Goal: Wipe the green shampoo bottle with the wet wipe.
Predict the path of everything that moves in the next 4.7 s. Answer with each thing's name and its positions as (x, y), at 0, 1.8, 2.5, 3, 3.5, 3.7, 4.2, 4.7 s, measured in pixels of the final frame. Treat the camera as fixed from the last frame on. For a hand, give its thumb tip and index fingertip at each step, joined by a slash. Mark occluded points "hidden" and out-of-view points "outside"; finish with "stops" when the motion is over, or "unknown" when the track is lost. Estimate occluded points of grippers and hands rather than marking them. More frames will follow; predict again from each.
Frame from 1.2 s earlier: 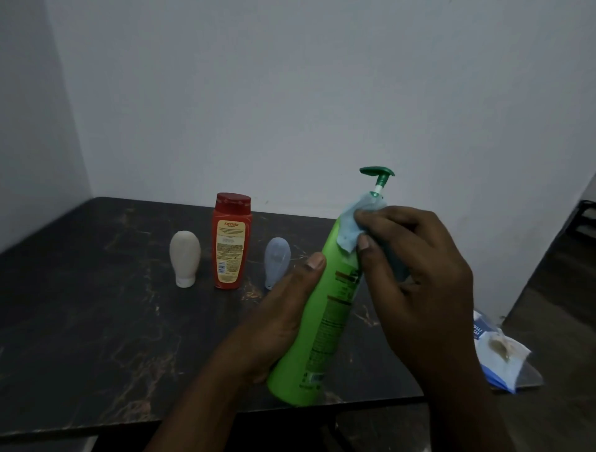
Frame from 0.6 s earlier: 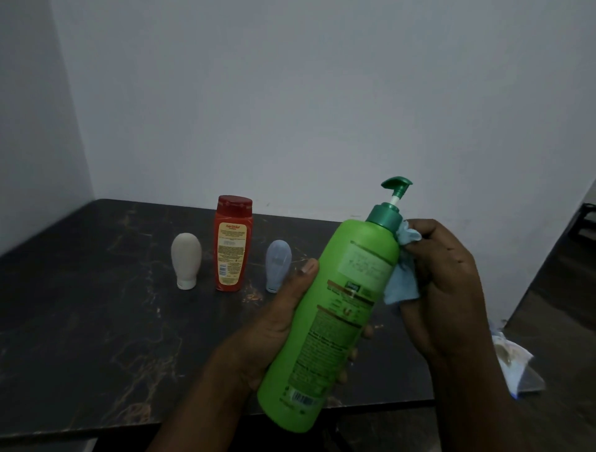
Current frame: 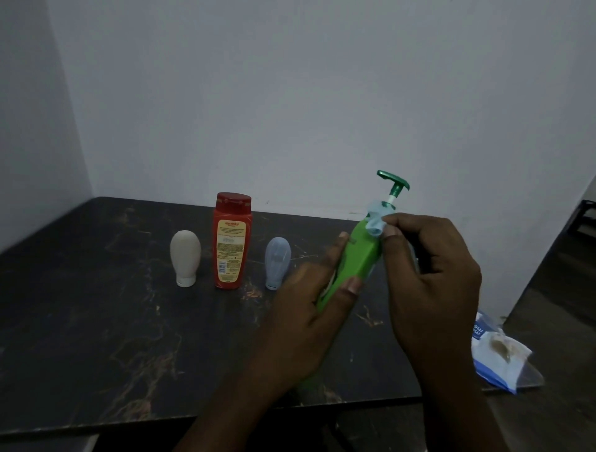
green pump shampoo bottle: (346, 278) (321, 296) (327, 290) (331, 285) hidden hidden hidden (138, 234)
light blue wet wipe: (377, 220) (317, 233) (346, 219) (367, 209) hidden hidden hidden (213, 244)
left hand: (354, 280)/(347, 232) (312, 262)/(345, 262) unknown
right hand: (392, 230)/(385, 222) (327, 257)/(322, 245) unknown

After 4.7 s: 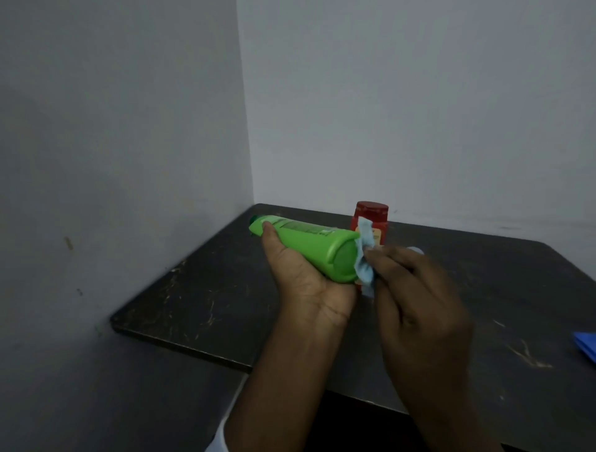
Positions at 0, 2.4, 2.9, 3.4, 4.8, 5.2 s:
green pump shampoo bottle: (305, 240) hidden (319, 229) (424, 265) (477, 317) (485, 325)
light blue wet wipe: (365, 254) (388, 261) (418, 286) (572, 275) (520, 253) (524, 257)
right hand: (383, 269)/(372, 254) (405, 275)/(390, 256) (431, 281)/(410, 258) outside/(584, 235) (517, 265)/(520, 229) (502, 264)/(500, 216)

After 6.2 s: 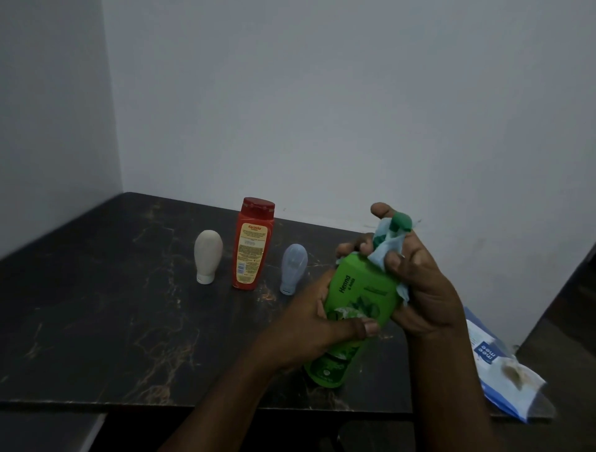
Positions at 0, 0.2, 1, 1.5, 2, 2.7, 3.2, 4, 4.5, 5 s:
light blue wet wipe: (387, 247) (375, 242) (387, 250) (399, 228) (363, 229) (381, 232) (410, 230) (393, 207) (393, 209) (405, 230)
right hand: (375, 247)/(363, 207) (357, 247)/(369, 214) (383, 249)/(361, 218) (395, 228)/(375, 215) (391, 227)/(363, 218) (385, 243)/(379, 232) (417, 224)/(410, 215) (414, 217)/(393, 198) (423, 207)/(396, 197) (413, 228)/(397, 221)

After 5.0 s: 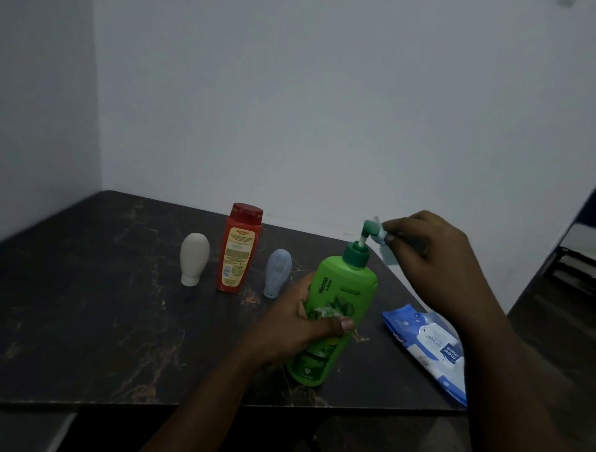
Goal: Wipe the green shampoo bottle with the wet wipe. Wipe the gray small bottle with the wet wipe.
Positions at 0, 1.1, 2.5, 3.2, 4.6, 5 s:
green pump shampoo bottle: (335, 308) (345, 295) (353, 229) (340, 255) (335, 251) (335, 251)
light blue wet wipe: (385, 240) (349, 238) (413, 325) (458, 296) (436, 299) (431, 301)
left hand: (347, 323)/(342, 283) (326, 261)/(355, 264) (351, 222)/(347, 225) (337, 262)/(339, 237) (331, 206)/(322, 180) (298, 287)/(294, 234)
right hand: (392, 239)/(378, 233) (362, 269)/(356, 245) (422, 321)/(412, 318) (472, 294)/(464, 285) (447, 298)/(441, 289) (444, 301)/(435, 291)

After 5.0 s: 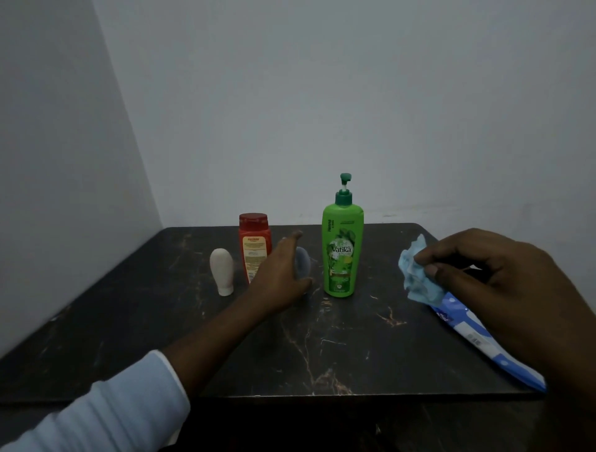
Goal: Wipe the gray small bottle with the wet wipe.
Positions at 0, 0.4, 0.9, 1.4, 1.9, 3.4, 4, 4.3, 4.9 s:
light blue wet wipe: (418, 272) (415, 274) (411, 277) (352, 260) (375, 235) (358, 234) (320, 249) (364, 235) (323, 240)
small blue-gray bottle: (303, 265) (301, 267) (306, 264) (322, 263) (332, 252) (323, 253) (320, 247) (326, 254) (315, 244)
left hand: (314, 282)/(301, 231) (311, 288)/(287, 226) (315, 283)/(287, 229) (322, 299)/(289, 196) (325, 282)/(311, 255) (325, 285)/(311, 262) (324, 285)/(310, 264) (324, 286)/(311, 260) (313, 280)/(297, 262)
right hand: (436, 270)/(417, 261) (430, 271)/(414, 262) (424, 272)/(409, 263) (368, 257)/(352, 250) (393, 233)/(388, 213) (371, 252)/(362, 232) (340, 265)/(324, 246) (380, 243)/(370, 225) (342, 263)/(328, 243)

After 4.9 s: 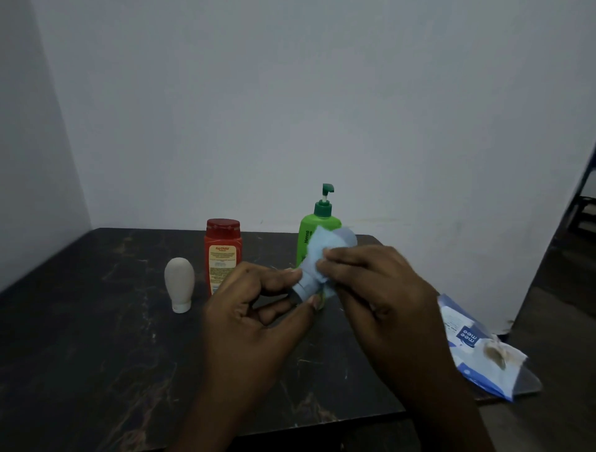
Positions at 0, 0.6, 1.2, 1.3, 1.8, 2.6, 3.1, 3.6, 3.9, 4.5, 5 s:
light blue wet wipe: (321, 256) (306, 264) (336, 251) (356, 255) (354, 249) (338, 252) (301, 269) (334, 255) (326, 261) (312, 278) (311, 284)
small blue-gray bottle: (323, 264) (319, 259) (316, 271) (325, 266) (324, 259) (314, 268) (305, 255) (316, 279) (316, 279) (320, 276) (321, 270)
left hand: (313, 301)/(298, 282) (306, 301)/(293, 282) (311, 302)/(292, 283) (312, 302)/(293, 285) (308, 295)/(281, 285) (306, 294)/(290, 290) (289, 282)/(304, 274) (298, 292)/(312, 292) (299, 291)/(318, 290) stops
right hand: (341, 282)/(327, 260) (325, 291)/(312, 271) (355, 273)/(341, 254) (376, 263)/(364, 243) (373, 263)/(362, 243) (358, 268)/(346, 251) (314, 293)/(304, 279) (349, 272)/(339, 253) (343, 277)/(330, 259) (328, 290)/(315, 279) (330, 296)/(316, 283)

